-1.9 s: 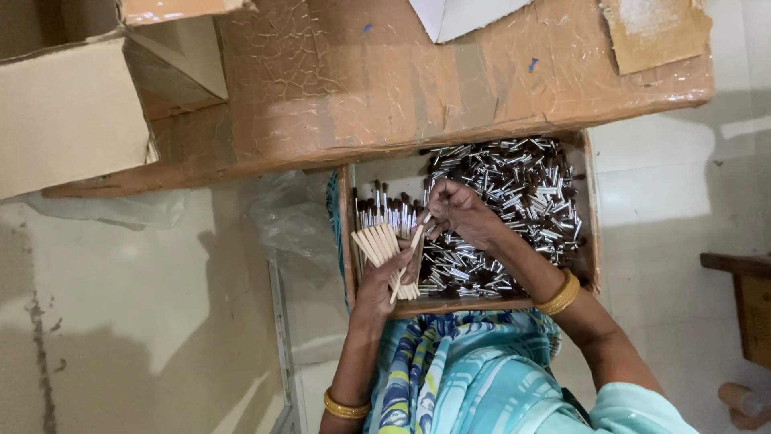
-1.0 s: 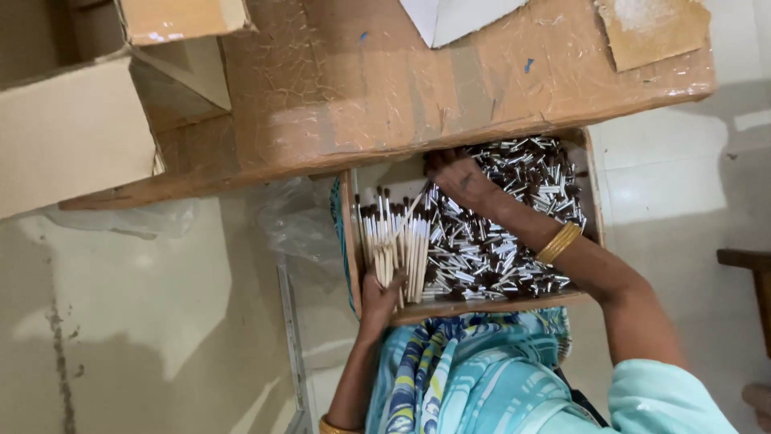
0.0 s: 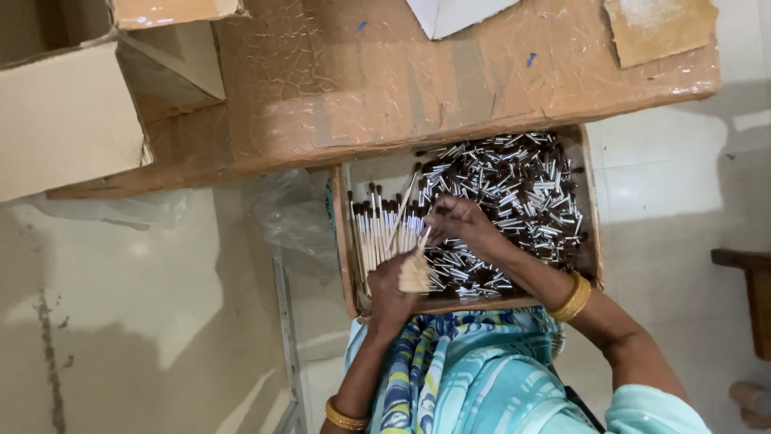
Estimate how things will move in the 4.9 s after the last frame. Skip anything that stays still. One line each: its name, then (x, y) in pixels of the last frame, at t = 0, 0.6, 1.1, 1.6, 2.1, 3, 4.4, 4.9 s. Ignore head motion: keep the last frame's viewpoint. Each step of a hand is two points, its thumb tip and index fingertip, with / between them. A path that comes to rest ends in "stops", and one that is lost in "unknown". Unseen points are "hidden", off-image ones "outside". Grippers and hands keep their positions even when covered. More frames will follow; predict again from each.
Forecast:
bundle of wooden brush handles: (413, 274) (330, 284) (391, 254) (304, 252) (354, 253) (397, 271) (406, 266) (370, 255)
left hand: (416, 267)/(413, 252) (350, 265)/(350, 273) (394, 264)/(379, 243) (329, 247)/(328, 237) (381, 253)/(382, 238) (390, 281)/(391, 253) (400, 277)/(400, 256) (397, 258)/(401, 257)
right hand: (431, 219)/(433, 223) (417, 184)/(401, 175) (419, 183)/(408, 182) (388, 288)/(395, 293) (418, 225)/(416, 220) (410, 217)/(408, 208) (418, 212)/(424, 216) (425, 201)/(420, 198)

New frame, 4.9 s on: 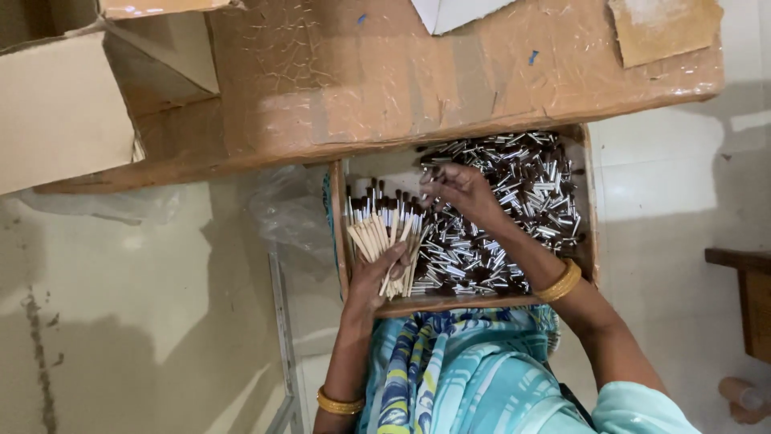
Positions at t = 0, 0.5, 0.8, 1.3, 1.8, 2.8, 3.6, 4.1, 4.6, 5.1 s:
bundle of wooden brush handles: (372, 241) (382, 237) (384, 237) (383, 261) (373, 238) (372, 252) (395, 248) (383, 256) (379, 238) (405, 255)
brush head with metal ferrule: (436, 178) (436, 208) (435, 216) hidden hidden hidden hidden hidden hidden hidden
left hand: (399, 245)/(404, 244) (411, 243)/(413, 233) (413, 244)/(416, 238) (397, 261)/(395, 256) (396, 241)/(406, 228) (387, 258)/(388, 248) (413, 250)/(411, 241) (388, 265)/(377, 243) (401, 243)/(408, 230) (398, 262)/(404, 231)
right hand: (429, 188)/(425, 185) (438, 199)/(437, 203) (437, 210)/(438, 210) (424, 179)/(426, 175) (432, 188)/(428, 189) (443, 178)/(446, 180) (425, 214)/(425, 216) (430, 173)/(435, 175) (437, 190)/(435, 192) (424, 207)/(426, 204)

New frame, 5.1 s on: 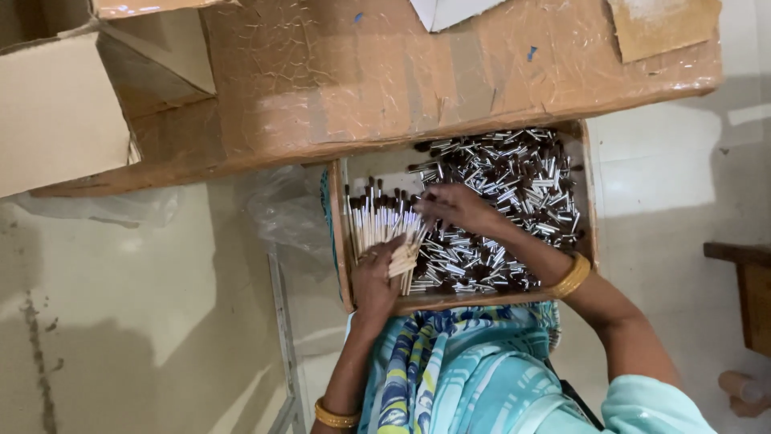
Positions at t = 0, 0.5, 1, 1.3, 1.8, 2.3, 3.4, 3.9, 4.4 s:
bundle of wooden brush handles: (404, 258) (372, 252) (386, 253) (384, 255) (398, 256) (372, 259) (407, 260) (371, 255) (386, 236)
brush head with metal ferrule: hidden (429, 173) (426, 219) (413, 210) (422, 214) hidden hidden hidden hidden
left hand: (396, 265)/(402, 234) (393, 255)/(396, 256) (414, 251)/(416, 245) (402, 247)/(404, 243) (410, 256)/(410, 237) (387, 262)/(392, 259) (397, 268)/(403, 244) (383, 258)/(384, 243) (406, 240)/(413, 225)
right hand: (421, 209)/(423, 207) (422, 183)/(418, 177) (424, 216)/(424, 218) (412, 228)/(410, 229) (419, 215)/(420, 216) (421, 175)/(417, 162) (426, 174)/(432, 157) (436, 167)/(428, 158) (443, 190)/(443, 187)

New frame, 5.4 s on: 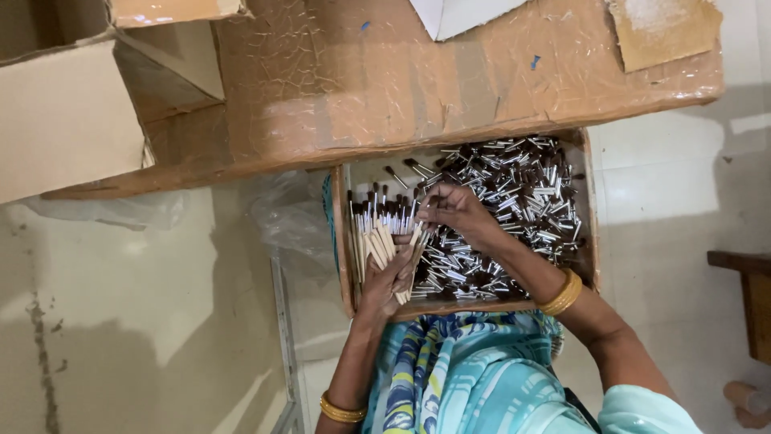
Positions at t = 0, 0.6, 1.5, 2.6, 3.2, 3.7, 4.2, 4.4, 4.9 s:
bundle of wooden brush handles: (383, 247) (371, 261) (397, 250) (380, 244) (379, 250) (380, 243) (403, 251) (396, 265) (379, 235)
brush head with metal ferrule: hidden hidden hidden hidden hidden (420, 194) (427, 220) hidden hidden
left hand: (405, 251)/(409, 241) (382, 269)/(382, 256) (405, 256)/(406, 244) (399, 249)/(405, 238) (396, 248)/(398, 251) (396, 250)/(401, 238) (408, 257)/(406, 246) (388, 267)/(383, 244) (390, 241)/(391, 230)
right hand: (423, 212)/(423, 209) (410, 175)/(425, 181) (422, 212)/(421, 216) (433, 198)/(431, 200) (405, 194)/(405, 179) (420, 197)/(418, 192) (424, 223)/(423, 226) (441, 191)/(436, 189) (428, 177)/(436, 179)

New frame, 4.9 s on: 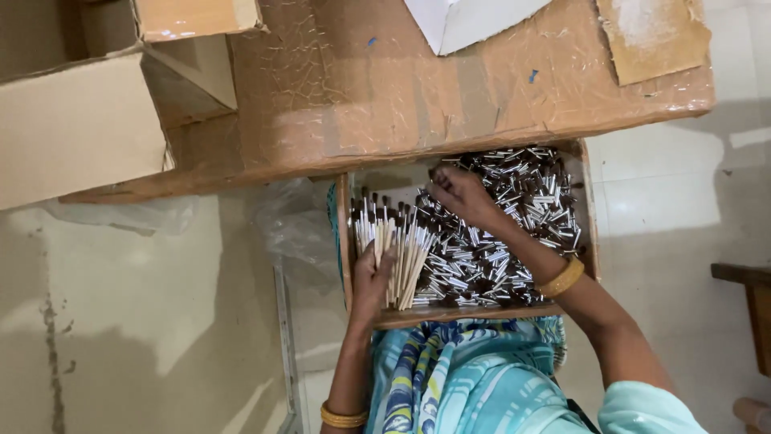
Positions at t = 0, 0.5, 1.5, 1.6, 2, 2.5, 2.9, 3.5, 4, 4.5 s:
bundle of wooden brush handles: (383, 245) (388, 253) (386, 259) (386, 255) (389, 256) (380, 265) (390, 251) (395, 259) (390, 251) (397, 258)
brush head with metal ferrule: (443, 182) (433, 221) hidden hidden hidden hidden hidden hidden hidden hidden
brush head with metal ferrule: hidden hidden (445, 182) (448, 185) (434, 216) hidden hidden hidden hidden hidden
brush head with metal ferrule: hidden hidden hidden hidden hidden hidden hidden hidden (431, 188) (430, 228)
left hand: (394, 250)/(395, 240) (405, 257)/(416, 249) (399, 268)/(401, 267) (402, 262)/(405, 245) (411, 258)/(417, 246) (391, 268)/(396, 262) (402, 256)/(409, 242) (395, 262)/(390, 251) (401, 260)/(407, 242) (414, 261)/(416, 255)
right hand: (430, 188)/(438, 190) (438, 209)/(436, 210) (436, 186)/(436, 178) (435, 190)/(436, 184) (438, 204)/(435, 207) (426, 192)/(427, 190) (427, 204)/(423, 205) (410, 208)/(419, 210) (426, 190)/(425, 190) (428, 223)/(428, 228)

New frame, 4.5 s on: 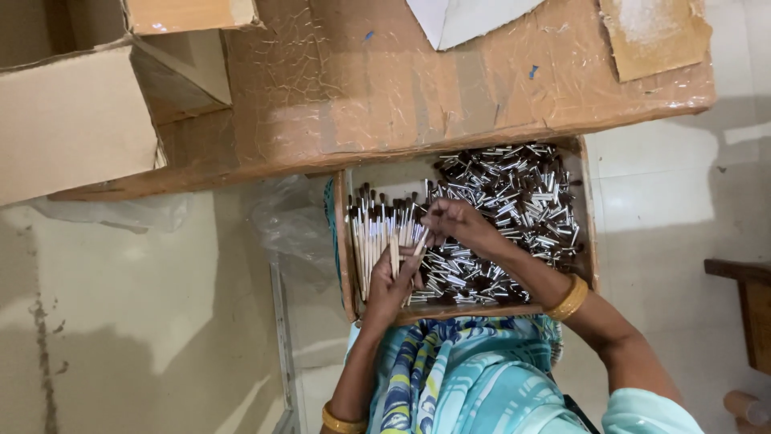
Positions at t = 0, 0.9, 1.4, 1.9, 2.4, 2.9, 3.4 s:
bundle of wooden brush handles: (395, 254) (392, 249) (400, 245) (404, 254) (386, 251) (414, 241) (411, 245)
brush head with metal ferrule: hidden (433, 169) (437, 215) (437, 228) hidden hidden hidden
left hand: (413, 258)/(414, 251) (407, 255)/(406, 235) (412, 254)/(420, 242) (421, 259)/(423, 251) (393, 262)/(391, 248) (405, 260)/(413, 251) (404, 262)/(404, 250)
right hand: (427, 219)/(427, 224) (447, 178)/(442, 161) (438, 209)/(437, 209) (435, 226)/(435, 228) (427, 191)/(423, 182) (427, 208)/(424, 210) (422, 223)/(420, 227)

